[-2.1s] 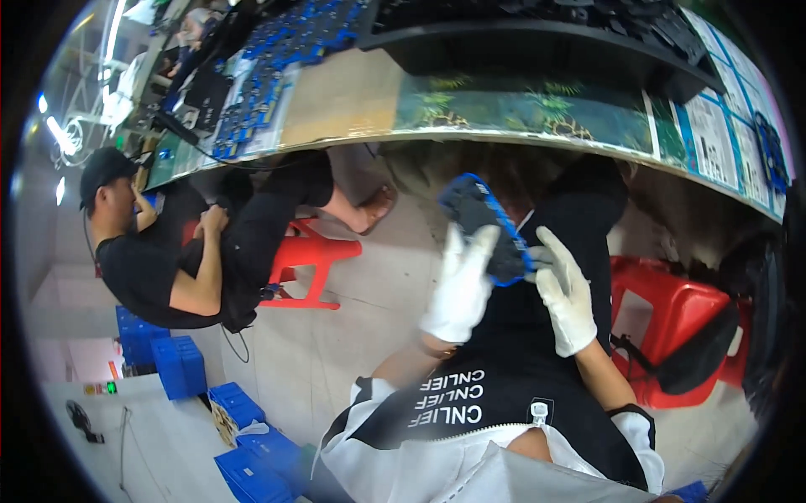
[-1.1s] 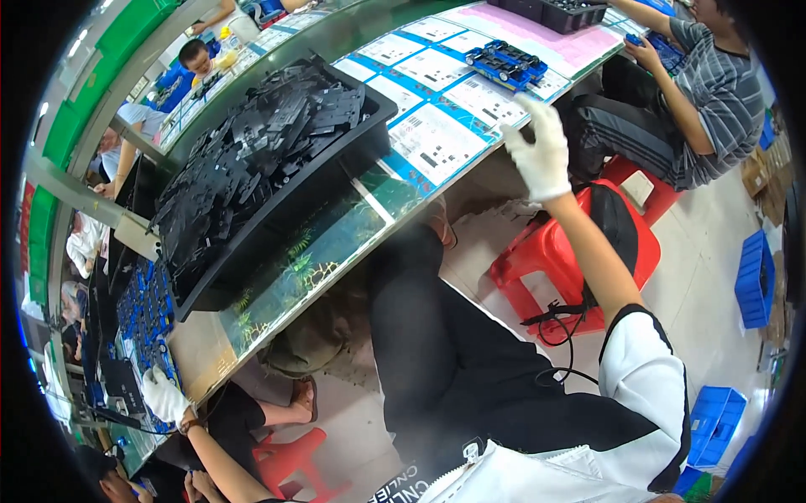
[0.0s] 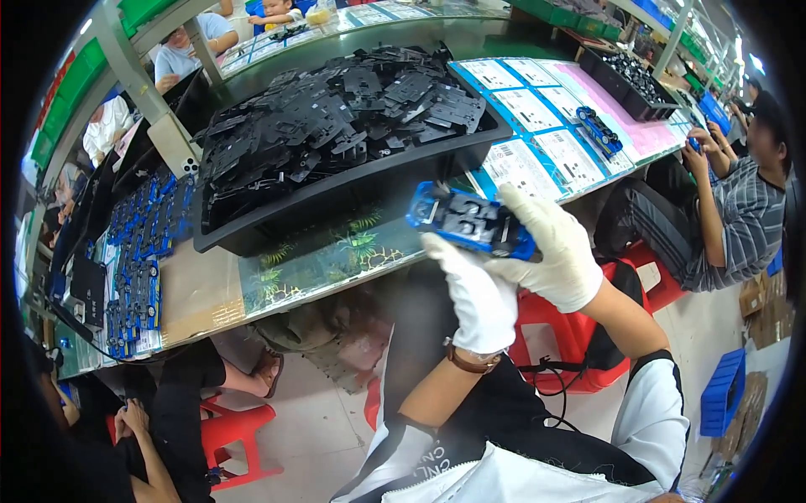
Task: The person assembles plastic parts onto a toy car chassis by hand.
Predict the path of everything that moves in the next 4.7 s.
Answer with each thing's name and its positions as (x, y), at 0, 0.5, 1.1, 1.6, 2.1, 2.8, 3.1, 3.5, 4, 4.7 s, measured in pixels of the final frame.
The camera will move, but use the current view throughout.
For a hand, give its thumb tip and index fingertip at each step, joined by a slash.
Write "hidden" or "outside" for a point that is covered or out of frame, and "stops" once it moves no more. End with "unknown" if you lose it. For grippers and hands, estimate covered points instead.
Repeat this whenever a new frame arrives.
blue toy car: (472, 223) (393, 256) (382, 253) (393, 253) (385, 252) (378, 252) (377, 259) (379, 258) (227, 321) (160, 287)
black plastic base plate: hidden hidden (438, 108) (449, 121) (397, 209) (378, 248) (379, 260) (381, 259) (225, 322) (160, 287)
left hand: (485, 255)/(427, 234) (338, 274)/(388, 239) (323, 271)/(375, 234) (339, 264)/(387, 237) (335, 263)/(378, 223) (367, 262)/(376, 236) (355, 259)/(372, 234) (358, 256)/(373, 233) (210, 321)/(204, 305) (151, 285)/(146, 291)
right hand: (497, 261)/(506, 189) (448, 90)/(400, 70) (469, 87)/(430, 92) (443, 122)/(463, 89) (437, 259)/(414, 212) (407, 282)/(390, 246) (424, 273)/(424, 243) (421, 269)/(417, 244) (435, 307)/(437, 255) (605, 167)/(614, 153)

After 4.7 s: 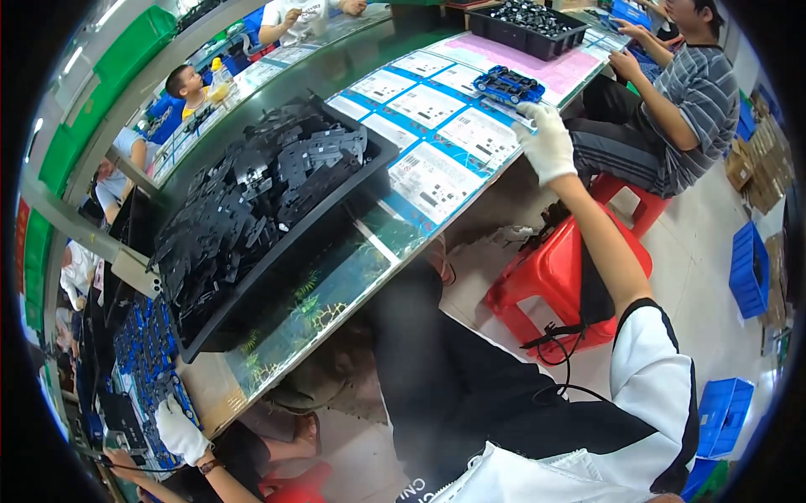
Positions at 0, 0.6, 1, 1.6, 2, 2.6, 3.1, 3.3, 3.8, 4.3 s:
blue toy car: (501, 92) (497, 103) (341, 278) (316, 309) (320, 309) (329, 306) (318, 309) (320, 309) (322, 318) (328, 318)
black plastic base plate: hidden hidden hidden (331, 172) (367, 146) (328, 154) (324, 303) (324, 304) (327, 317) (331, 318)
left hand: (169, 399)/(168, 405) (279, 355)/(279, 329) (300, 307)/(331, 258) (276, 330)/(303, 295) (276, 335)/(304, 295) (288, 343)/(305, 296) (285, 345)/(307, 292) (292, 330)/(314, 290) (287, 329)/(305, 302) (293, 328)/(308, 302)
right hand: (517, 127)/(522, 108) (524, 123)/(528, 113) (417, 297)/(398, 276) (335, 152)/(328, 149) (359, 129)/(339, 132) (336, 192)/(317, 159) (340, 328)/(311, 306) (341, 325)/(315, 308) (352, 329)/(348, 290) (362, 311)/(358, 291)

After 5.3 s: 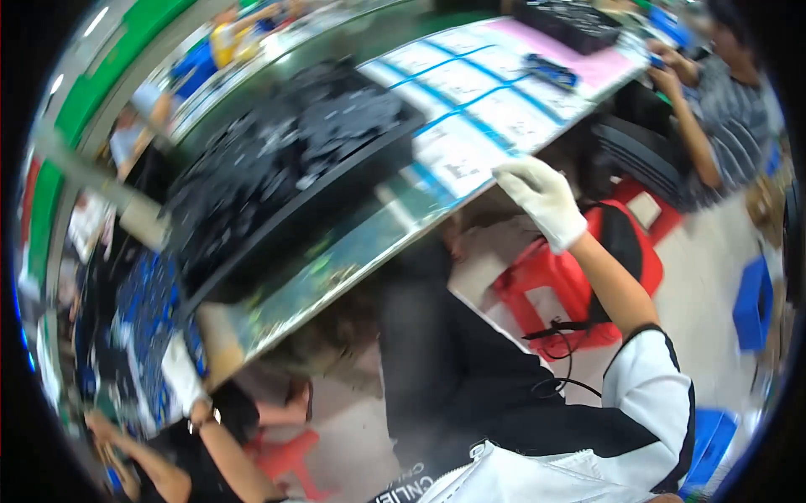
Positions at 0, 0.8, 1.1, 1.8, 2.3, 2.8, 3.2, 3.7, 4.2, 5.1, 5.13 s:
blue toy car: (550, 72) (565, 81) (488, 131) (339, 263) (323, 269) (319, 270) (332, 265) (355, 254) stops
black plastic base plate: hidden (375, 110) (375, 110) (377, 111) (374, 94) (394, 24) (496, 136) (485, 122) (423, 191) (371, 250) (371, 249)
left hand: (179, 337)/(181, 332) (289, 309)/(301, 294) (391, 205)/(427, 181) (293, 284)/(322, 243) (277, 291)/(313, 247) (275, 290)/(310, 250) (280, 285)/(303, 245) (295, 287)/(323, 233) (304, 279)/(338, 234) (362, 249)/(348, 231) (361, 248)/(348, 231)
right hand: (504, 182)/(499, 171) (588, 98)/(585, 94) (556, 156)/(548, 147) (392, 133)/(408, 106) (380, 90)/(382, 77) outside (464, 119)/(454, 106) (478, 133)/(480, 118) (440, 217)/(411, 189) (389, 268)/(365, 246) (388, 268)/(364, 246)

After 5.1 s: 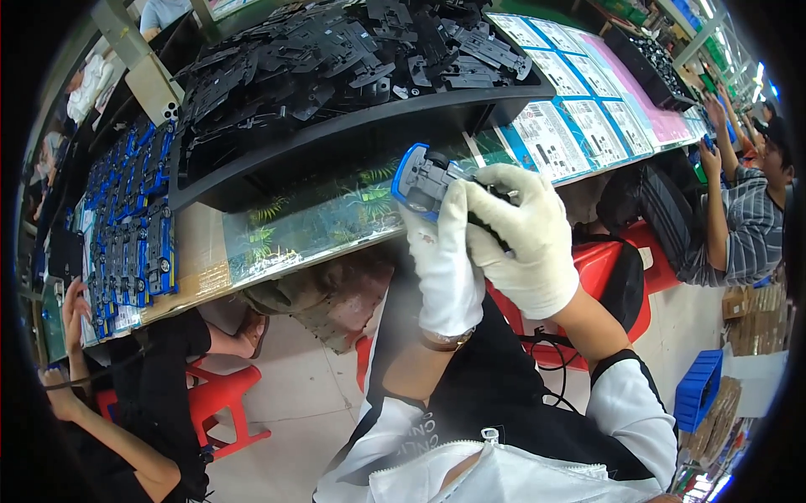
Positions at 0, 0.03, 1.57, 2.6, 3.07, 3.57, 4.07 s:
blue toy car: (447, 197) (448, 198) (435, 208) (423, 207) (418, 201) (196, 270) (181, 243)
black plastic base plate: (458, 197) (459, 196) (434, 209) (422, 208) (422, 199) (188, 284) (187, 247)
left hand: (453, 192)/(425, 167) (452, 192)/(425, 167) (412, 192)/(402, 172) (416, 201)/(385, 183) (416, 220)/(388, 191) (187, 274)/(169, 262) (163, 241)/(152, 235)
right hand: (473, 225)/(463, 191) (472, 226)/(463, 191) (484, 243)/(477, 194) (482, 211)/(466, 191) (471, 229)/(466, 194) (461, 291)/(445, 256) (525, 251)/(518, 236)

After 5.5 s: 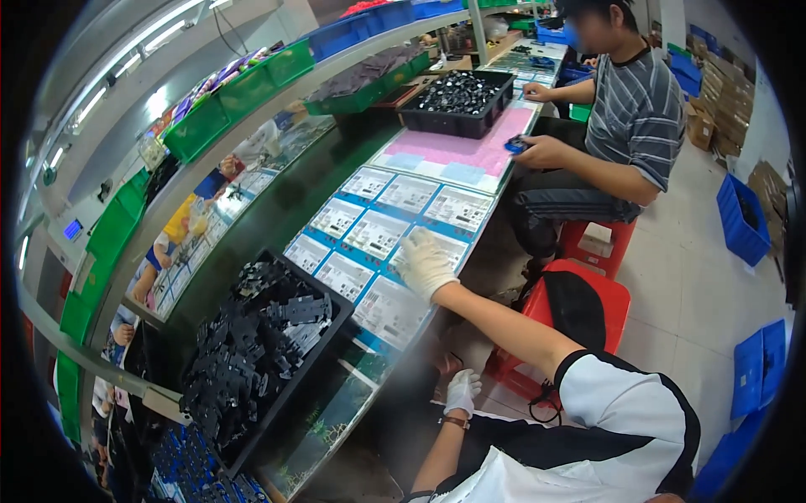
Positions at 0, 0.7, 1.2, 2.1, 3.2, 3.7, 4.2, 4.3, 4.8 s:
blue toy car: hidden hidden (432, 207) (345, 387) (353, 420) (355, 407) (353, 403) stops
black plastic base plate: (302, 309) (302, 309) (302, 309) (302, 309) (408, 278) (391, 273) (358, 392) (360, 390) (365, 384)
left hand: (467, 372)/(471, 372) (437, 398)/(450, 392) (400, 412)/(419, 402) (321, 410)/(348, 368) (316, 434)/(342, 405) (315, 427)/(342, 392) (322, 416)/(342, 379) (327, 414)/(345, 379) (327, 413)/(348, 378)
right hand: (401, 264)/(404, 242) (427, 287)/(421, 270) (444, 224)/(434, 180) (380, 405)/(340, 357) (385, 265)/(378, 267) (393, 290)/(392, 270) (382, 410)/(353, 383) (383, 410)/(355, 384) (385, 403)/(360, 376)

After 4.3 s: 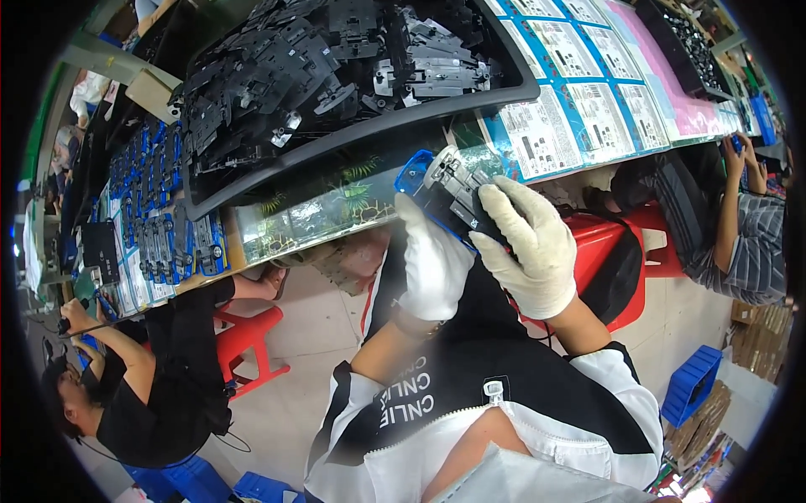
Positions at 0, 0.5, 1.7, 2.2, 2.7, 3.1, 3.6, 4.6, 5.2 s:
blue toy car: (446, 201) (448, 200) (442, 200) (426, 204) (424, 212) (400, 223) (349, 234) (307, 260) (164, 322)
black plastic base plate: (465, 192) (472, 188) (444, 198) (427, 205) (423, 213) (401, 223) (353, 233) (314, 258) (166, 321)
left hand: (402, 195)/(447, 162) (403, 194)/(451, 162) (441, 198)/(445, 177) (410, 192)/(426, 173) (403, 204)/(405, 182) (386, 213)/(382, 196) (337, 236)/(322, 219) (296, 266)/(291, 241) (151, 331)/(151, 314)
right hand: (478, 240)/(486, 191) (483, 231)/(495, 184) (461, 234)/(456, 193) (476, 234)/(482, 186) (468, 242)/(461, 203) (444, 253)/(445, 203) (392, 274)/(399, 218) (344, 273)/(349, 230) (365, 263)/(358, 242)

